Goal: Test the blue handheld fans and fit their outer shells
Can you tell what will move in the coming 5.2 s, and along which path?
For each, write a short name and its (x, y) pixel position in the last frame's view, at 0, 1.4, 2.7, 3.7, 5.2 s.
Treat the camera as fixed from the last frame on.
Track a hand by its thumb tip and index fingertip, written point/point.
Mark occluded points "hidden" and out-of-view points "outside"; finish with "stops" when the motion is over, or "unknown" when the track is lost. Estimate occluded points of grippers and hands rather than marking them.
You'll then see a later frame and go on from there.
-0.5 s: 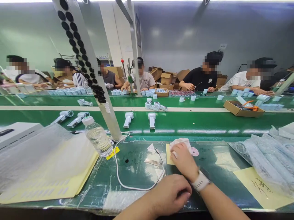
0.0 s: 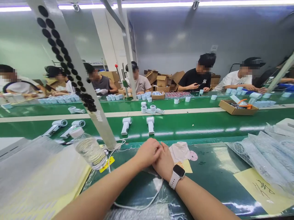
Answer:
light blue handheld fan: (150, 125) hidden (147, 135) (143, 139) (138, 139)
light blue handheld fan: (126, 125) hidden (137, 136) (135, 143) (131, 143)
white charging cable: (138, 208) hidden (143, 200) (147, 199) (140, 199)
right hand: (153, 158)/(153, 150) (150, 152)/(150, 150) (146, 173)/(144, 174) (149, 162)/(153, 172) (148, 158)/(151, 168)

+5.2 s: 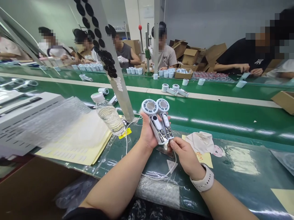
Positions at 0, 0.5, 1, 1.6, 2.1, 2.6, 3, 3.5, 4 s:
light blue handheld fan: (164, 117) (167, 116) (169, 117) (187, 126) (189, 126) (188, 127) (186, 128) (191, 127) (193, 127)
light blue handheld fan: (153, 120) (157, 122) (160, 119) (169, 120) (169, 120) (171, 120) (171, 121) (173, 123) (173, 124)
left hand: (141, 111)/(160, 122) (144, 116)/(164, 124) (159, 116)/(166, 115) (169, 117)/(173, 119) (176, 132)/(174, 121) (177, 132)/(175, 120) (177, 133)/(174, 121) (180, 129)/(175, 125) (179, 130)/(174, 125)
right hand: (169, 140)/(169, 149) (170, 139)/(170, 149) (178, 133)/(174, 137) (179, 134)/(181, 127) (184, 133)/(182, 129) (184, 134)/(182, 130) (184, 133)/(181, 131) (189, 128)/(185, 131) (190, 128)/(186, 129)

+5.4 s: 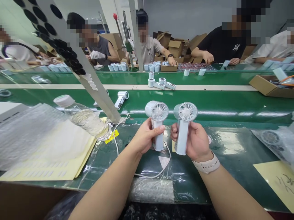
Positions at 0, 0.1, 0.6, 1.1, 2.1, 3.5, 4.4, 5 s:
light blue handheld fan: (184, 125) (184, 125) (184, 122) (184, 122) (185, 126) hidden (180, 124) (191, 118)
light blue handheld fan: (158, 123) (156, 123) (160, 122) (164, 122) (161, 130) hidden (158, 118) (169, 118)
left hand: (167, 126)/(162, 122) (164, 123)/(161, 123) (157, 120)/(162, 120) (163, 121)/(163, 117) (171, 138)/(169, 120) (142, 131)/(146, 121) (166, 122)/(159, 117) unknown
right hand: (187, 120)/(179, 127) (187, 120)/(179, 126) (188, 121)/(182, 118) (188, 118)/(185, 111) (175, 135)/(182, 116) (213, 131)/(207, 126) (165, 131)/(169, 121) (164, 137)/(178, 109)

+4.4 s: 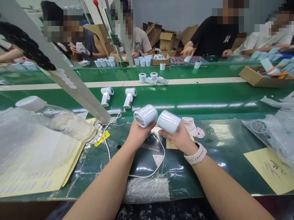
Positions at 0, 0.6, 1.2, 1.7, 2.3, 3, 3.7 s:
light blue handheld fan: (169, 123) (179, 116) (247, 127) hidden hidden (246, 135) (246, 135)
light blue handheld fan: (146, 116) (157, 116) (230, 130) hidden hidden (234, 134) (234, 134)
light blue handheld fan: (130, 97) (130, 97) (130, 97) (130, 97) (132, 97) (142, 115) (130, 116)
light blue handheld fan: (107, 95) (107, 95) (107, 95) (107, 95) (119, 105) (122, 114) (131, 115)
right hand: (157, 128)/(162, 117) (156, 135)/(170, 103) (205, 120)/(207, 111) (120, 105)/(123, 101) (131, 110)/(134, 109) (150, 135)/(152, 137) (144, 142)/(149, 148)

